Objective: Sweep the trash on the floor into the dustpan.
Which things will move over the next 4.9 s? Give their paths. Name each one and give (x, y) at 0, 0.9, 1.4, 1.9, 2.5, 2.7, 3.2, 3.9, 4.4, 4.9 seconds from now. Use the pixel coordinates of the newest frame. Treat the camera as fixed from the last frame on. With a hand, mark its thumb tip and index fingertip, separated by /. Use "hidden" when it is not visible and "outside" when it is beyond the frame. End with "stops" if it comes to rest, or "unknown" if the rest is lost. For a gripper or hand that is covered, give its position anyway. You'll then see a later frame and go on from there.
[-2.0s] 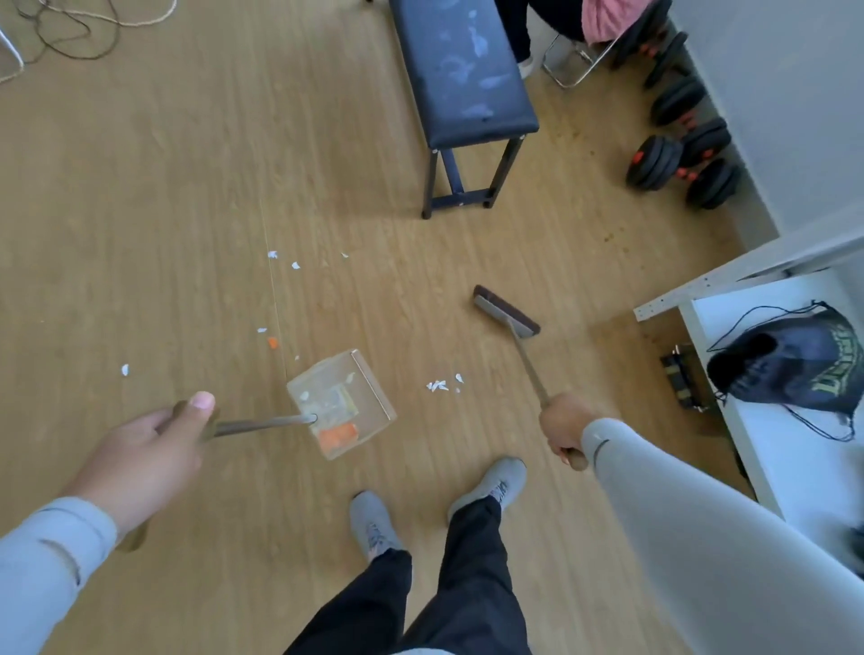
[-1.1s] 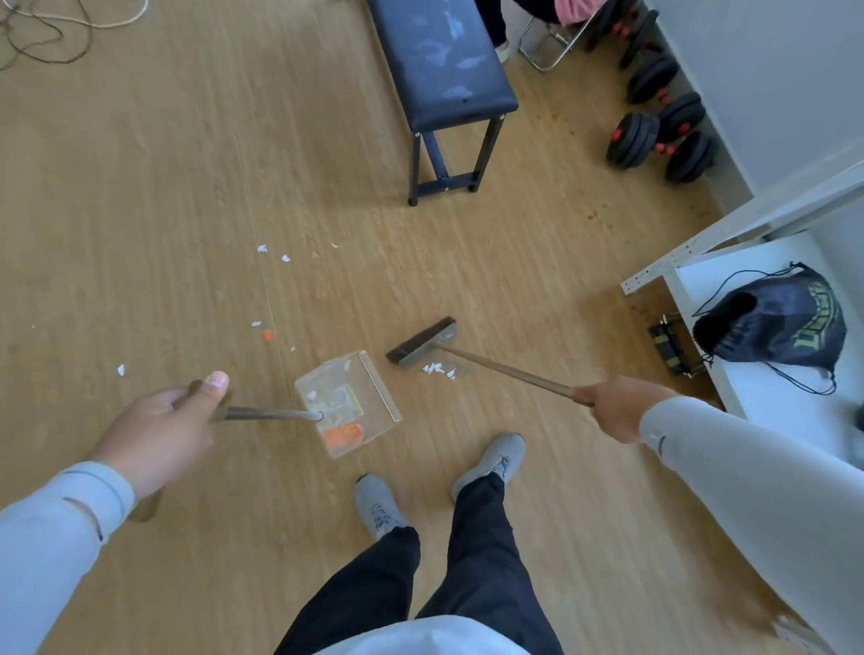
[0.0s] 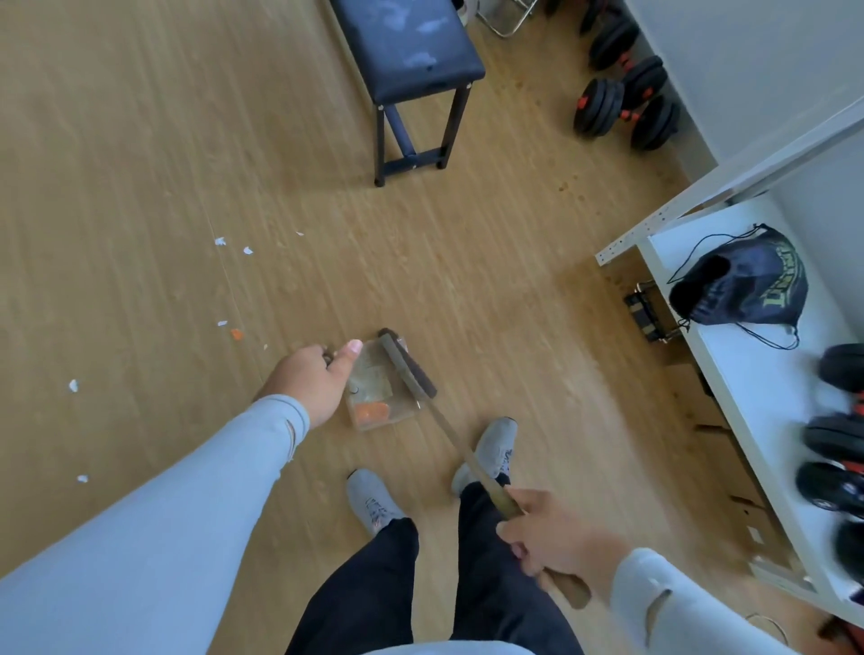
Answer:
clear long-handled dustpan: (374, 388) (364, 397) (344, 438) (337, 437) (338, 412) (330, 418) (235, 464) (188, 474) (172, 490) (156, 506)
small broom with brown handle: (455, 439) (485, 434) (485, 460) (483, 432) (446, 406) (438, 427) (391, 346) (281, 441) (288, 419) (234, 423)
left hand: (350, 337)/(327, 357) (345, 340)/(316, 350) (313, 405)/(293, 426) (283, 408)/(274, 445) (299, 396)/(284, 413) (298, 392)/(287, 412) (131, 479)/(161, 524) (89, 484)/(123, 523) (88, 489)/(125, 525) (67, 505)/(111, 526)
right hand: (512, 537)/(502, 533) (572, 518)/(551, 494) (498, 543)/(494, 535) (569, 498)/(546, 474) (491, 484)/(480, 461) (531, 482)/(506, 457) (450, 387)/(441, 388) (360, 469)/(346, 464) (371, 457)/(353, 461) (325, 435)/(309, 425)

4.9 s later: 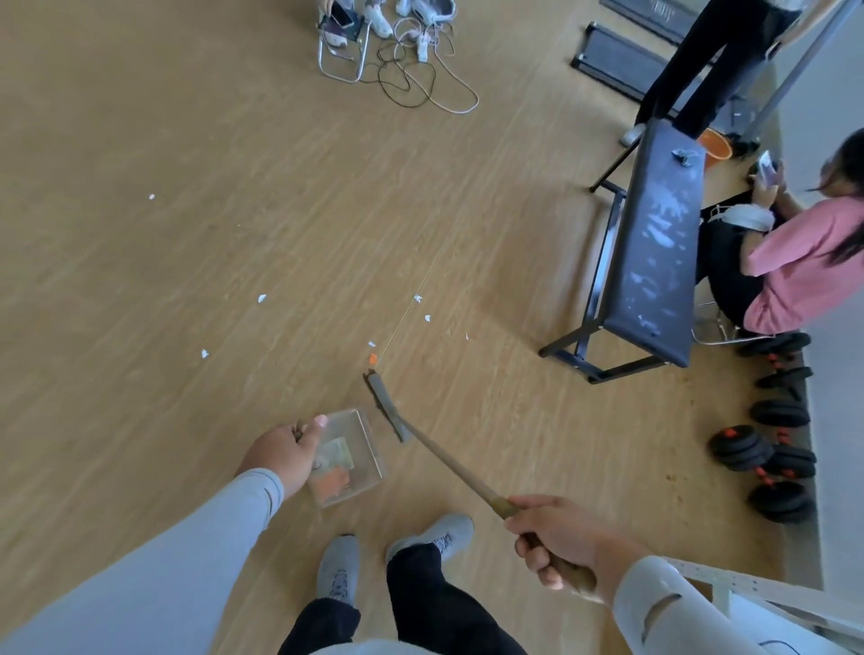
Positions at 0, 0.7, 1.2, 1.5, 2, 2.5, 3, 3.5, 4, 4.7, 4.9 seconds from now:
clear long-handled dustpan: (340, 458) (359, 348) (334, 310) (321, 301) (307, 293) (305, 300) (303, 296) (305, 300) (302, 297) (378, 252) (415, 248)
small broom with brown handle: (456, 467) (453, 326) (445, 344) (438, 350) (408, 355) (374, 356) (392, 348) (386, 340) (363, 342) (498, 309) (535, 304)
orange scrap: (373, 359) (373, 359) (396, 314) (374, 308) hidden hidden hidden hidden hidden hidden hidden
small white paper scrap: (371, 344) (371, 344) (400, 300) hidden hidden hidden hidden hidden hidden hidden hidden
left hand: (318, 414)/(301, 441) (315, 313)/(300, 344) (304, 268)/(285, 297) (310, 262)/(289, 289) (303, 252)/(281, 277) (302, 252)/(282, 271) (299, 256)/(277, 282) (300, 255)/(281, 278) (297, 255)/(278, 277) (354, 213)/(332, 242) (391, 206)/(369, 235)
right hand: (512, 533)/(499, 514) (491, 376)/(475, 378) (490, 400)/(472, 397) (455, 399)/(444, 401) (444, 413)/(438, 400) (407, 404)/(400, 397) (405, 410)/(398, 393) (407, 397)/(402, 383) (397, 396)/(390, 384) (509, 356)/(501, 357) (545, 338)/(540, 341)

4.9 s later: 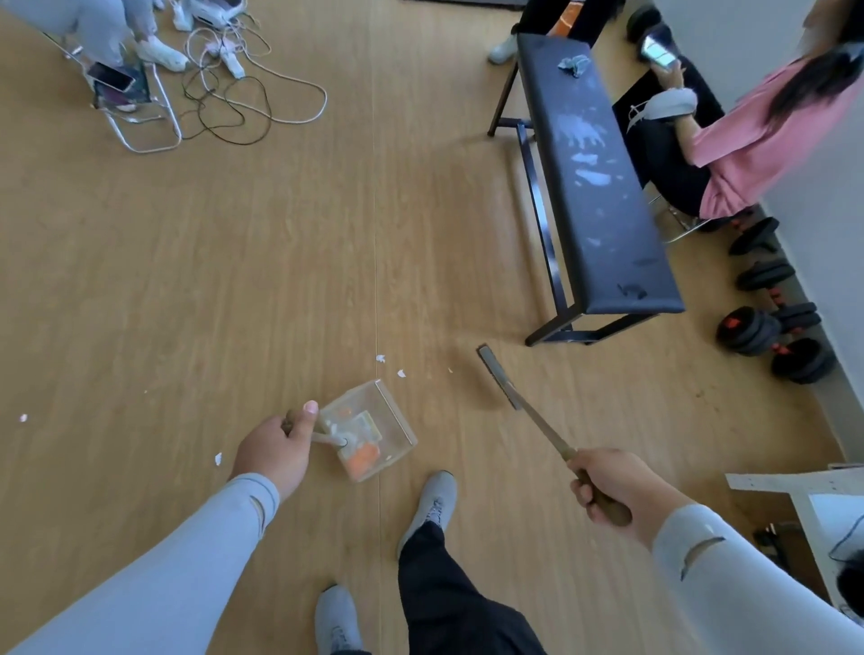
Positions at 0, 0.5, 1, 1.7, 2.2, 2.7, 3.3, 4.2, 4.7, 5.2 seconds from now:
clear long-handled dustpan: (365, 431) (376, 384) (356, 384) (334, 392) (334, 393) (332, 392) (334, 389) (327, 396) stops
small broom with brown handle: (537, 419) (485, 386) (480, 344) (427, 374) (439, 355) (463, 361) (456, 338) (452, 372) (447, 361) (453, 345)
white paper scrap: (381, 358) (381, 358) (381, 358) (353, 361) (371, 335) (361, 352) (342, 342) (337, 352) (323, 320) (288, 297)
left hand: (306, 403)/(300, 450) (321, 361)/(319, 402) (325, 365)/(323, 395) (280, 378)/(287, 416) (277, 377)/(284, 412) (279, 373)/(282, 409) (282, 371)/(282, 406) (281, 375)/(283, 412) (283, 370)/(287, 407) (283, 368)/(289, 405)
right hand: (573, 466)/(568, 471) (528, 432)/(515, 438) (538, 379)/(524, 376) (495, 401)/(481, 406) (492, 382)/(481, 386) (537, 374)/(521, 371) (512, 363)/(500, 364) (512, 378)/(504, 385) (504, 375)/(497, 384) (514, 357)/(505, 362)

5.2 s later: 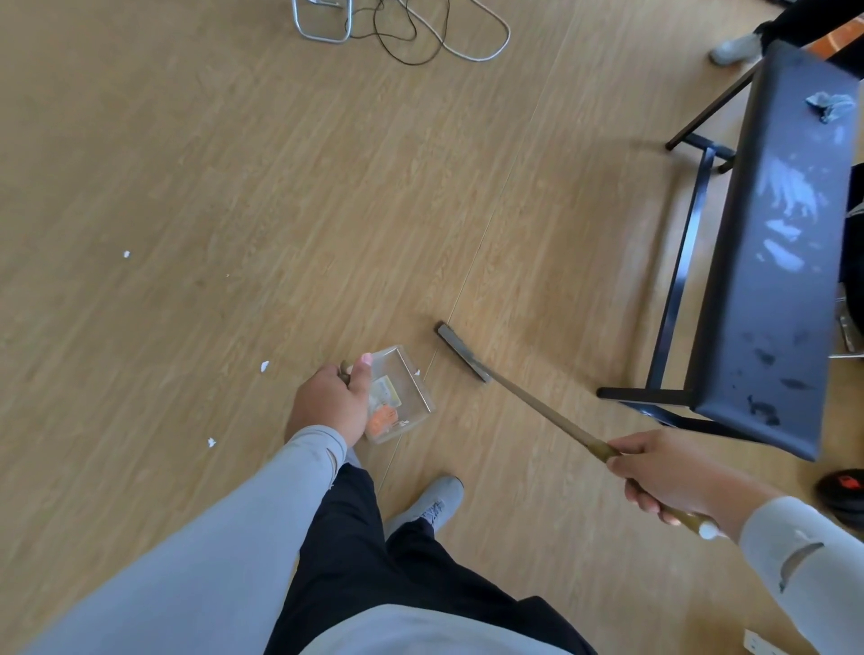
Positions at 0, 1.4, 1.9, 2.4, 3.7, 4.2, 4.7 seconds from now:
clear long-handled dustpan: (393, 396) (391, 397) (376, 391) (386, 380) (493, 209) (631, 69) (659, 53)
small broom with brown handle: (548, 412) (491, 339) (501, 401) (500, 385) (666, 290) (764, 110) (749, 97)
left hand: (360, 354)/(350, 392) (318, 361)/(313, 410) (319, 354)/(324, 394) (323, 349)/(324, 391) (449, 109)/(434, 175) outside/(566, 49) outside/(587, 23)
right hand: (616, 466)/(602, 466) (545, 402)/(531, 409) (584, 438)/(568, 438) (547, 465)/(535, 465) (691, 354)/(672, 368) (777, 149)/(757, 162) (736, 148)/(732, 154)

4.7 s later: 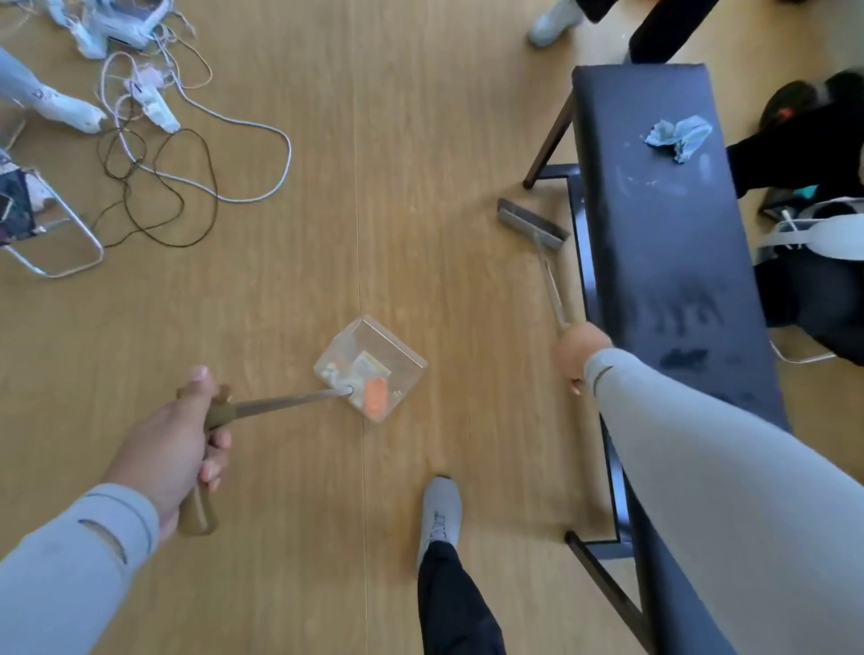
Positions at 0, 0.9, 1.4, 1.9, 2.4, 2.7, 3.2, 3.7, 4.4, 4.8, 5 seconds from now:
clear long-handled dustpan: (366, 371) (303, 448) (178, 552) (178, 558) (146, 531) (105, 524) outside (104, 423) (195, 309) (167, 301) (157, 298)
small broom with brown handle: (549, 275) (494, 401) outside outside outside (259, 583) (242, 495) (352, 392) (454, 209) (419, 302) (461, 246)
left hand: (193, 368)/(227, 404) (131, 385)/(160, 429) (35, 473)/(64, 509) (30, 465)/(64, 501) outside/(27, 500) outside outside outside outside outside outside
right hand: (562, 361)/(561, 370) (512, 523)/(512, 494) outside outside outside outside/(169, 645) (275, 610)/(278, 577) (334, 513)/(341, 504) (480, 282)/(476, 296) (502, 395)/(488, 356) (543, 327)/(534, 301)

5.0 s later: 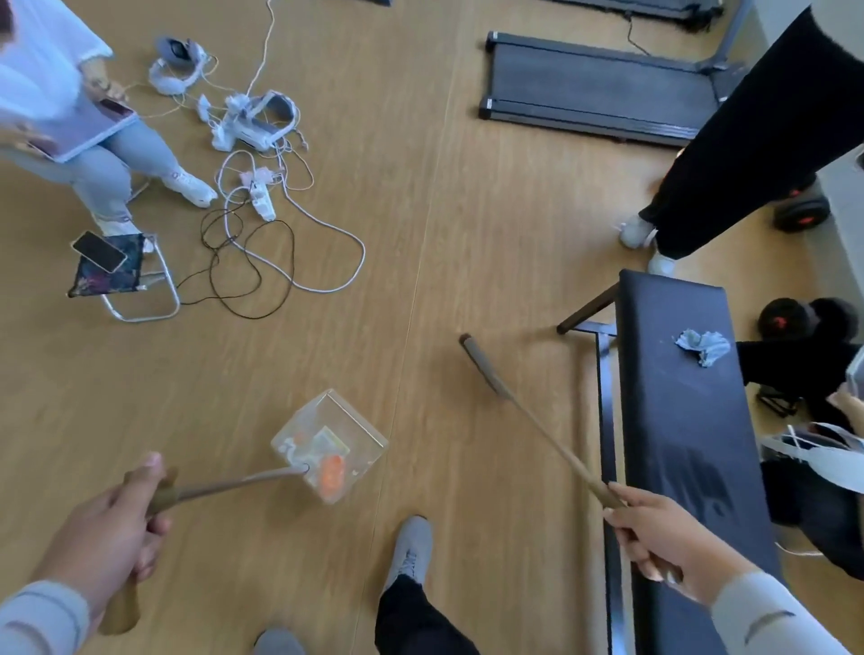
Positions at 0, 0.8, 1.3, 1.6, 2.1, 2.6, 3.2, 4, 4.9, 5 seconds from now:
clear long-handled dustpan: (325, 448) (215, 545) outside outside outside outside outside outside outside outside
small broom with brown handle: (548, 436) (378, 448) outside (421, 568) outside outside outside outside outside outside
left hand: (130, 455)/(152, 515) outside outside outside outside outside outside outside outside outside
right hand: (617, 533)/(605, 501) (432, 540)/(426, 493) outside (496, 638)/(479, 632) outside outside outside outside outside outside

